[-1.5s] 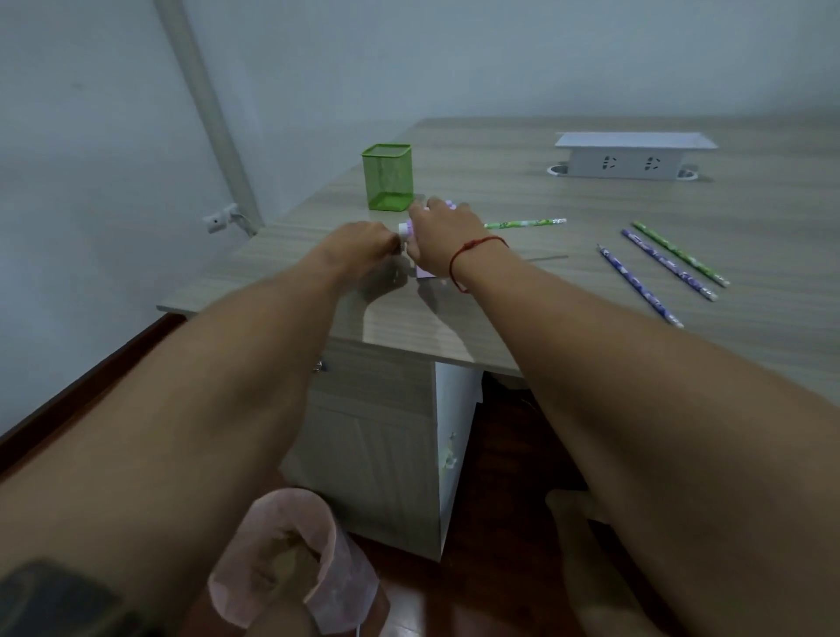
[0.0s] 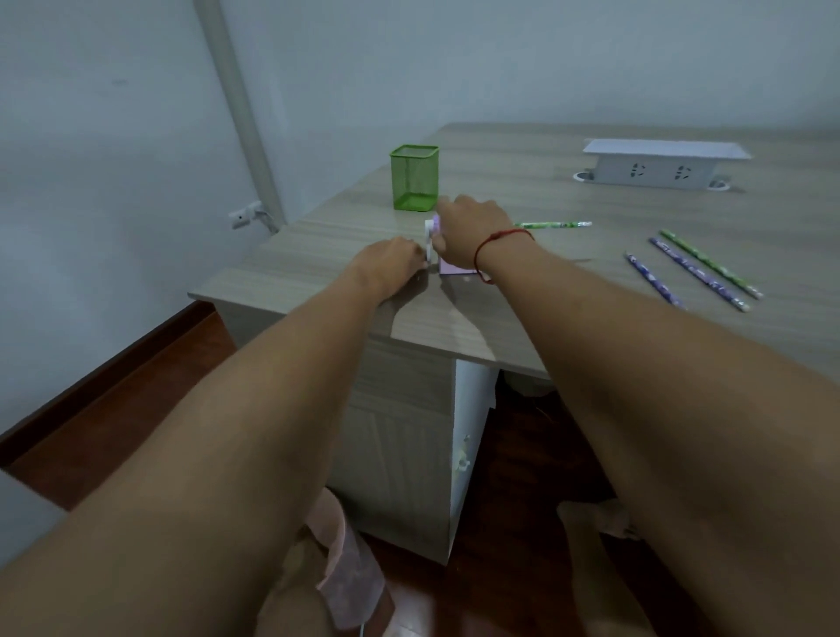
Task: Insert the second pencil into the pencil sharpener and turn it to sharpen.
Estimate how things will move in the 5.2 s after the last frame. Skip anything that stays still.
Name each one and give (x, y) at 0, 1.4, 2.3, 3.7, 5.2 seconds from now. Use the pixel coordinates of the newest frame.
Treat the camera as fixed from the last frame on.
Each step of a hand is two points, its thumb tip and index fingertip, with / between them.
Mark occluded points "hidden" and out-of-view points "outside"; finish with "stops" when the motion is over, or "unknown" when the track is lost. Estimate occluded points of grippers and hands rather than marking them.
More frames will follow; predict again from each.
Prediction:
pink hand-crank pencil sharpener: (449, 250) (453, 252) (461, 247) (454, 241) (464, 239)
left hand: (418, 264)/(413, 265) (414, 260)/(410, 266) (415, 194)/(426, 199) (418, 257)/(410, 265) (458, 194)/(458, 201)
right hand: (437, 220)/(447, 210) (441, 220)/(451, 214) (452, 217)/(454, 207) (449, 211)/(451, 210) (552, 216)/(537, 215)

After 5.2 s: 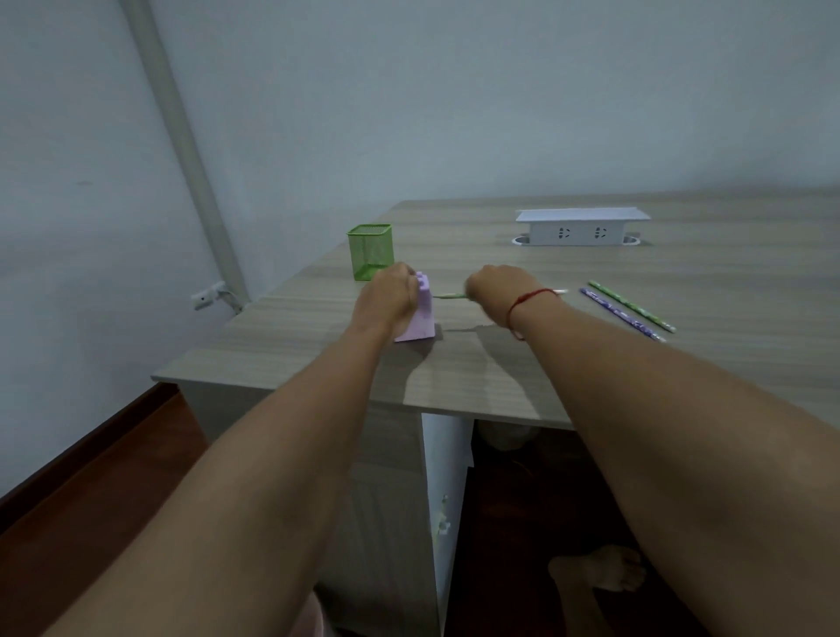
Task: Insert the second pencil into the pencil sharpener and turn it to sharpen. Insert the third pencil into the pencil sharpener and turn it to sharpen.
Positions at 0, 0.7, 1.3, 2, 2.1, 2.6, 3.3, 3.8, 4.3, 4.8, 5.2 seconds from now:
pink hand-crank pencil sharpener: (416, 310) (447, 312) (452, 314) (453, 312) (453, 313) (452, 314) (447, 310) (433, 312) (439, 308) (434, 317) (430, 316)
green patterned pencil: (465, 296) (534, 297) (513, 290) (510, 306) (508, 307) (497, 304) (473, 298) (525, 294) stops
left hand: (406, 272)/(406, 277) (434, 275)/(437, 280) (438, 278)/(443, 282) (438, 278)/(445, 281) (438, 278)/(446, 282) (438, 277)/(446, 282) (422, 260)/(426, 259) (396, 322)/(398, 328) (397, 269)/(400, 274) (394, 303)/(391, 313) (398, 329)/(396, 334)
right hand: (489, 283)/(476, 284) (549, 298)/(543, 285) (533, 293)/(523, 300) (524, 305)/(513, 300) (521, 304)/(511, 299) (513, 299)/(503, 293) (478, 302)/(473, 276) (422, 312)/(426, 284) (432, 304)/(434, 283) (422, 314)/(428, 297) (423, 314)/(424, 292)

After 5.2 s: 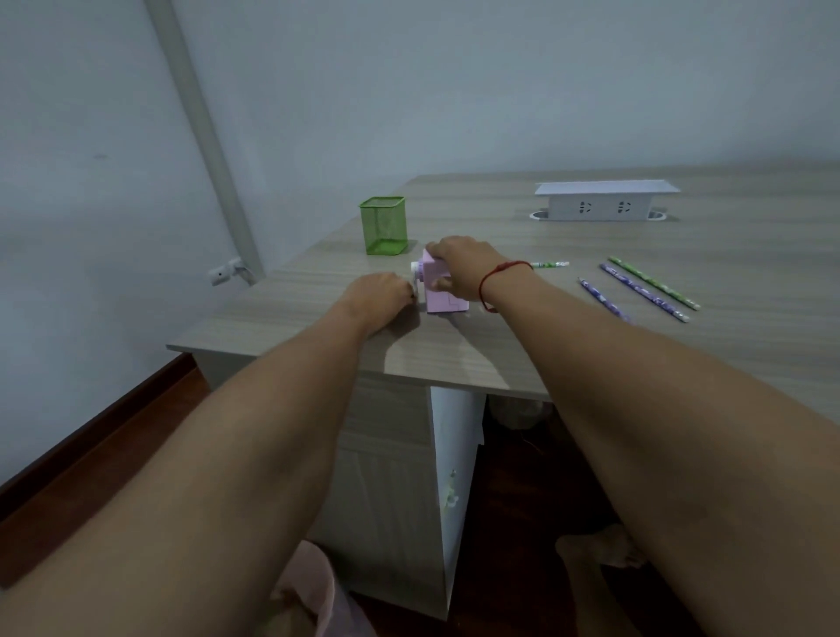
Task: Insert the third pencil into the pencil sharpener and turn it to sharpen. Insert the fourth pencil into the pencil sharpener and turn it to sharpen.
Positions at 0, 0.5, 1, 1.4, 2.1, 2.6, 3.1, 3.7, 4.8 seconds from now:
pink hand-crank pencil sharpener: (441, 284) (445, 284) (445, 280) (455, 285) (477, 292) (481, 291) (484, 282) (455, 294) (448, 291)
green patterned pencil: (534, 265) (482, 267) (478, 267) (495, 270) (566, 281) (608, 313) stops
purple patterned pencil: (644, 293) (644, 293) (644, 293) (644, 293) (644, 293) (644, 293) (658, 275) (549, 274) (505, 278)
left hand: (409, 296)/(406, 302) (407, 294)/(405, 297) (440, 239)/(440, 250) (449, 239)/(447, 252) (468, 241)/(470, 254) (468, 240)/(470, 254) (469, 233)/(471, 245) (440, 247)/(442, 268) (441, 250)/(435, 266)
right hand: (434, 281)/(435, 259) (495, 264)/(484, 264) (496, 264)/(481, 264) (517, 262)/(504, 262) (577, 290)/(575, 267) (639, 257)/(637, 256) (674, 276)/(662, 271) (570, 269)/(555, 271) (513, 267)/(512, 276)

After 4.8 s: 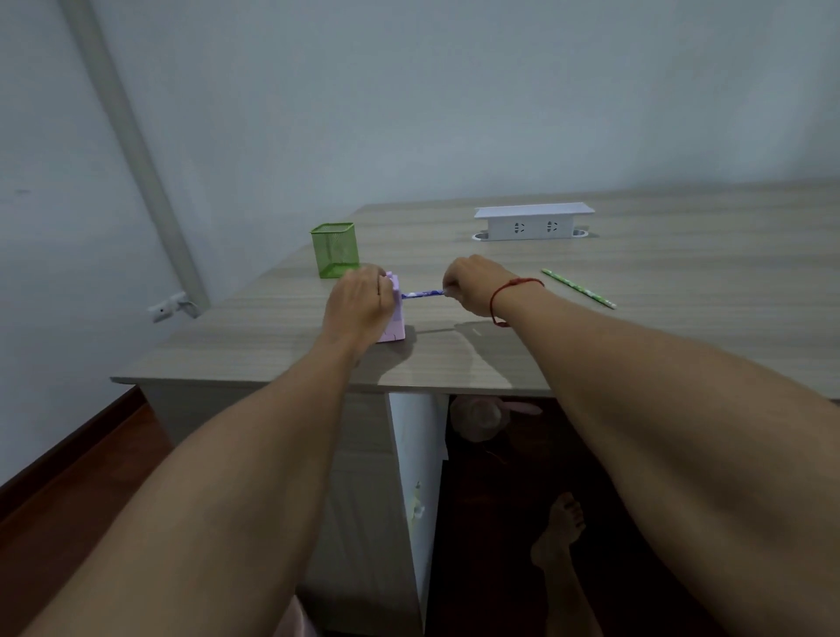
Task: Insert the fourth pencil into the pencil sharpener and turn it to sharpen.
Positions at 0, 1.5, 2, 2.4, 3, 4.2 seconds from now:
pink hand-crank pencil sharpener: (392, 311) (370, 320) (381, 314) (374, 318) (366, 334) (372, 324)
left hand: (383, 273)/(380, 289) (336, 329)/(332, 335) (342, 273)/(347, 271) (332, 298)/(344, 295) (335, 344)/(331, 347) (339, 320)/(336, 320)
right hand: (450, 287)/(450, 295) (339, 301)/(357, 290) (358, 290)/(369, 281) (350, 295)/(368, 289) (341, 312)/(352, 301) (351, 298)/(366, 301)

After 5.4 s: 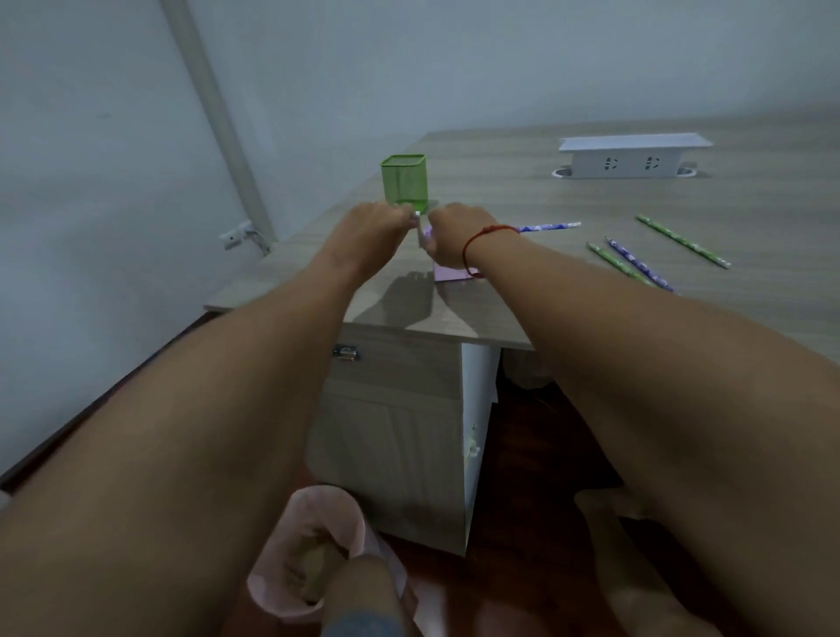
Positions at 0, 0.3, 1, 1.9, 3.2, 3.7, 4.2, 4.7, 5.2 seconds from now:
pink hand-crank pencil sharpener: (446, 259) (442, 264) (440, 261) (439, 257) (442, 248) (429, 261) (442, 245) (439, 259) (439, 237)
left hand: (409, 222)/(409, 220) (410, 257)/(403, 259) (400, 248)/(397, 251) (407, 246)/(406, 246) (408, 207)/(404, 207) (398, 280)/(396, 280) (398, 201)/(411, 200) (405, 270)/(405, 267) (406, 260)/(403, 265)
right hand: (426, 227)/(439, 225) (421, 232)/(437, 236) (420, 240)/(427, 227) (418, 224)/(431, 218) (425, 218)/(435, 211) (412, 237)/(423, 225) (422, 226)/(426, 211) (420, 234)/(433, 231) (451, 205)/(458, 208)

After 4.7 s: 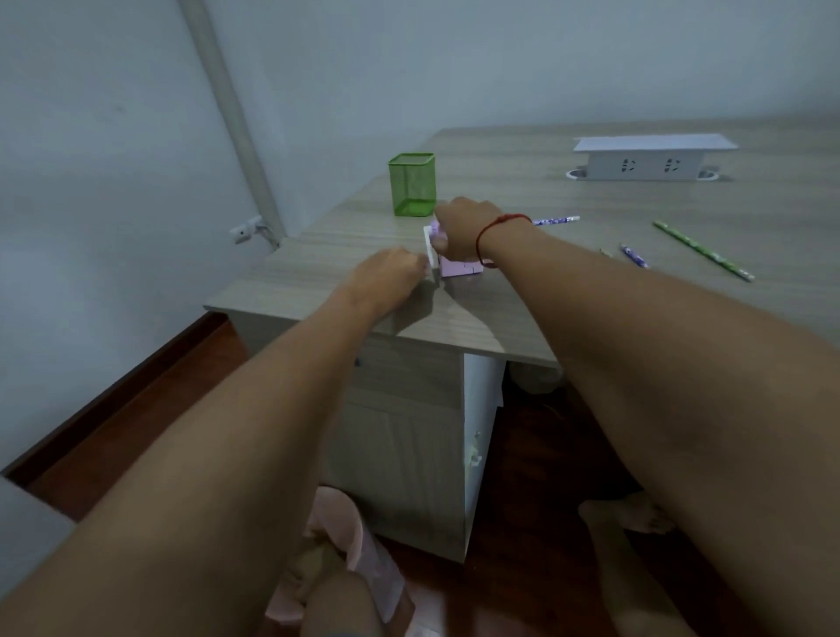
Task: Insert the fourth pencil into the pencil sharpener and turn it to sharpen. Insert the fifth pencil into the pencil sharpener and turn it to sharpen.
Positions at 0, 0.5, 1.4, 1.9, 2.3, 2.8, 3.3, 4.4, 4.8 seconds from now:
pink hand-crank pencil sharpener: (454, 253) (455, 231) (464, 260) (471, 263) (480, 261) (504, 259) (531, 245) (527, 247) (478, 255)
purple patterned pencil: (539, 222) (539, 222) (492, 248) (517, 257) (526, 257) (640, 254) (649, 284) (688, 298) (688, 298)
green patterned pencil: (703, 251) (703, 251) (703, 251) (703, 251) (703, 251) (703, 251) (703, 251) (679, 239) (578, 233)
left hand: (419, 265)/(418, 261) (420, 253)/(417, 259) (460, 219)/(459, 226) (469, 226)/(466, 230) (473, 227)/(473, 229) (492, 218)/(493, 215) (523, 204)/(526, 206) (515, 213)/(517, 213) (462, 214)/(468, 218)
right hand: (435, 227)/(449, 224) (468, 198)/(476, 201) (506, 232)/(495, 234) (519, 237)/(510, 243) (528, 238)/(520, 243) (640, 242)/(630, 241) (610, 255)/(613, 248) (714, 243)/(696, 235) (634, 227)/(593, 222)

